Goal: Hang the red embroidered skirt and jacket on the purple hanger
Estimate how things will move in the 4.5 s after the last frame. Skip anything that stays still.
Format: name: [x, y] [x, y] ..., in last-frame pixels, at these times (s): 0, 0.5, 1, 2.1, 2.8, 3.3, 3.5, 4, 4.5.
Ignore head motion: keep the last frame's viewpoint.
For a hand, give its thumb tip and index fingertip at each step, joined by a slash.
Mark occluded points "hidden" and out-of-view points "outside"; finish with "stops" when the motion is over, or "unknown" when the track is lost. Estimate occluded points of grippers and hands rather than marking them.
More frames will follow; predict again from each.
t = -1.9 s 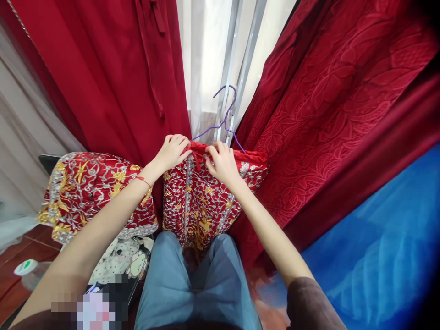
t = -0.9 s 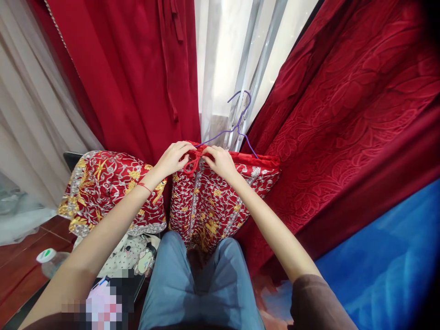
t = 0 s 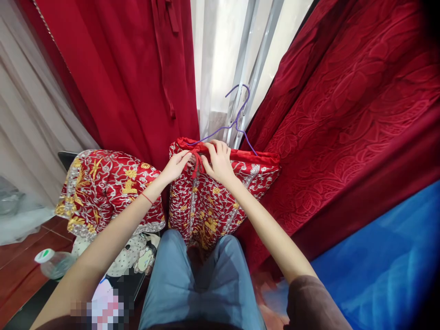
left hand: [194, 153]/[198, 158] [189, 158]/[187, 165] [185, 152]/[190, 157] unknown
right hand: [204, 155]/[204, 146] [208, 157]/[209, 160] [208, 157]/[211, 160] [212, 155]/[215, 158] [197, 153]/[193, 147] [200, 154]/[200, 147] [204, 160]/[204, 158] [203, 158]/[207, 163] [207, 138]/[212, 152]

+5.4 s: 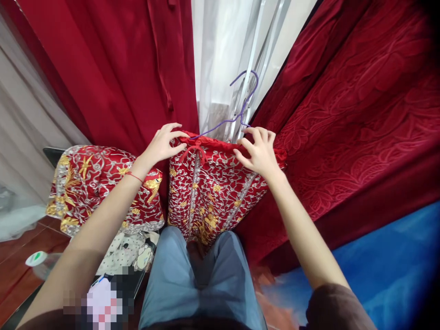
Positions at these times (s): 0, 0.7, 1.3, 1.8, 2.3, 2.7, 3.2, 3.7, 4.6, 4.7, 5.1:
red embroidered skirt: [214, 188] [211, 187] [230, 180] [230, 180] [230, 180] [230, 180] [230, 180] [230, 180] [214, 193] [213, 193] [215, 199]
red and gold embroidered jacket: [100, 185] [100, 185] [111, 178] [162, 207] [191, 232] [196, 235] [197, 237] [199, 232] [126, 195] [126, 188] [148, 192]
left hand: [185, 144]/[186, 136] [155, 143]/[145, 143] [154, 142]/[156, 146] [224, 213]/[227, 215] [209, 198]/[207, 193] [217, 204]/[209, 211] [222, 216]/[212, 217] [245, 198]/[234, 188] [111, 117]/[103, 123] [117, 117]/[107, 120] [191, 124]/[183, 129]
right hand: [235, 150]/[236, 142] [229, 151]/[228, 143] [179, 150]/[171, 162] [217, 181]/[219, 187] [229, 215]/[232, 220] [242, 223]/[242, 224] [231, 224]/[237, 208] [252, 192]/[256, 199] [179, 141]/[189, 138] [180, 148]/[192, 148] [195, 147]/[202, 148]

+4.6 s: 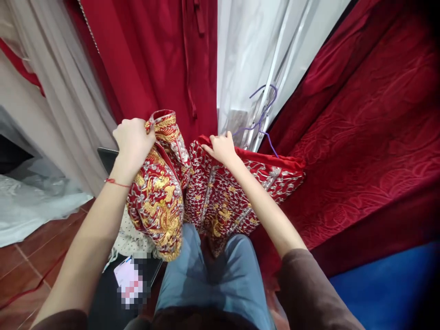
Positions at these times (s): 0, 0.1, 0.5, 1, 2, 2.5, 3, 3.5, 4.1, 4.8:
red embroidered skirt: [230, 194] [230, 194] [232, 198] [233, 196] [240, 186] [239, 188] [234, 196] stops
red and gold embroidered jacket: [158, 188] [156, 182] [177, 187] [178, 191] [188, 165] [193, 154] [226, 142] [229, 144] [231, 141] [233, 135]
left hand: [153, 126]/[145, 130] [155, 125]/[147, 127] [214, 132]/[207, 135] [229, 143]/[213, 142] unknown
right hand: [201, 145]/[210, 143] [203, 151]/[213, 152] [218, 152]/[222, 153] [267, 131]/[265, 145] [267, 133]/[262, 146] [267, 133]/[261, 147] [266, 125]/[265, 148] [249, 144]/[258, 152] [260, 157]/[261, 163] [271, 131]/[267, 127]

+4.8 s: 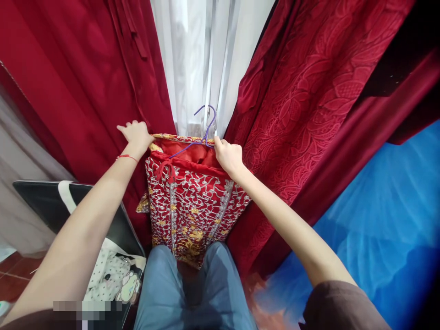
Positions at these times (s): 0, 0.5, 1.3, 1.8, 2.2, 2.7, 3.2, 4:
red and gold embroidered jacket: [184, 151] [183, 151] [162, 158] [173, 160] [175, 183] [177, 192] [169, 194] [161, 190]
left hand: [161, 138]/[145, 131] [156, 147]/[152, 150] [139, 164]/[130, 157] [164, 174]/[159, 170] [197, 199]/[194, 196] [187, 159]/[175, 159] [177, 156]/[161, 160] [174, 151]/[158, 154]
right hand: [218, 144]/[215, 140] [219, 144]/[215, 140] [223, 142]/[224, 142] [237, 136]/[236, 137] [236, 140]/[236, 141] [234, 163]/[239, 154] [232, 163]/[238, 159] [266, 176]/[265, 179]

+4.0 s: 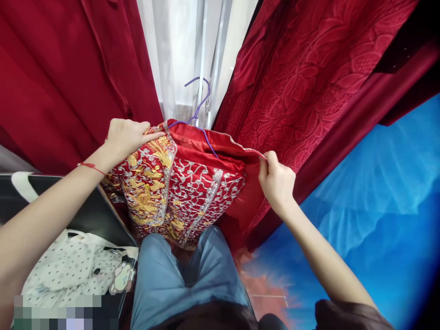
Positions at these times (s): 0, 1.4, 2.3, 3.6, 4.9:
red and gold embroidered jacket: [151, 179] [181, 182] [189, 180] [191, 170] [192, 168]
left hand: [163, 134]/[144, 138] [173, 146]/[158, 148] [142, 142]/[139, 151] [164, 214]/[162, 215] [184, 231]/[183, 230]
right hand: [263, 160]/[261, 163] [192, 186]/[194, 184] [226, 147]/[236, 153] [200, 224]/[202, 228] [191, 231]/[192, 240]

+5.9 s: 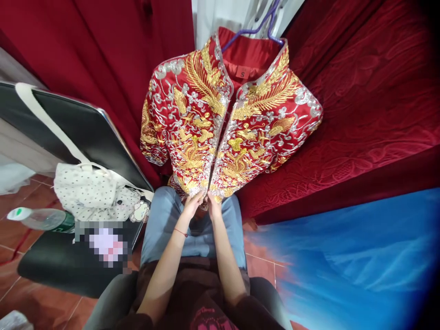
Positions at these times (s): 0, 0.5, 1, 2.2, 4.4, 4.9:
right hand: [208, 191]/[210, 194] [207, 192]/[208, 193] [207, 191]/[208, 192] [207, 197]/[212, 201] [206, 194]/[205, 198] [212, 167]/[209, 170]

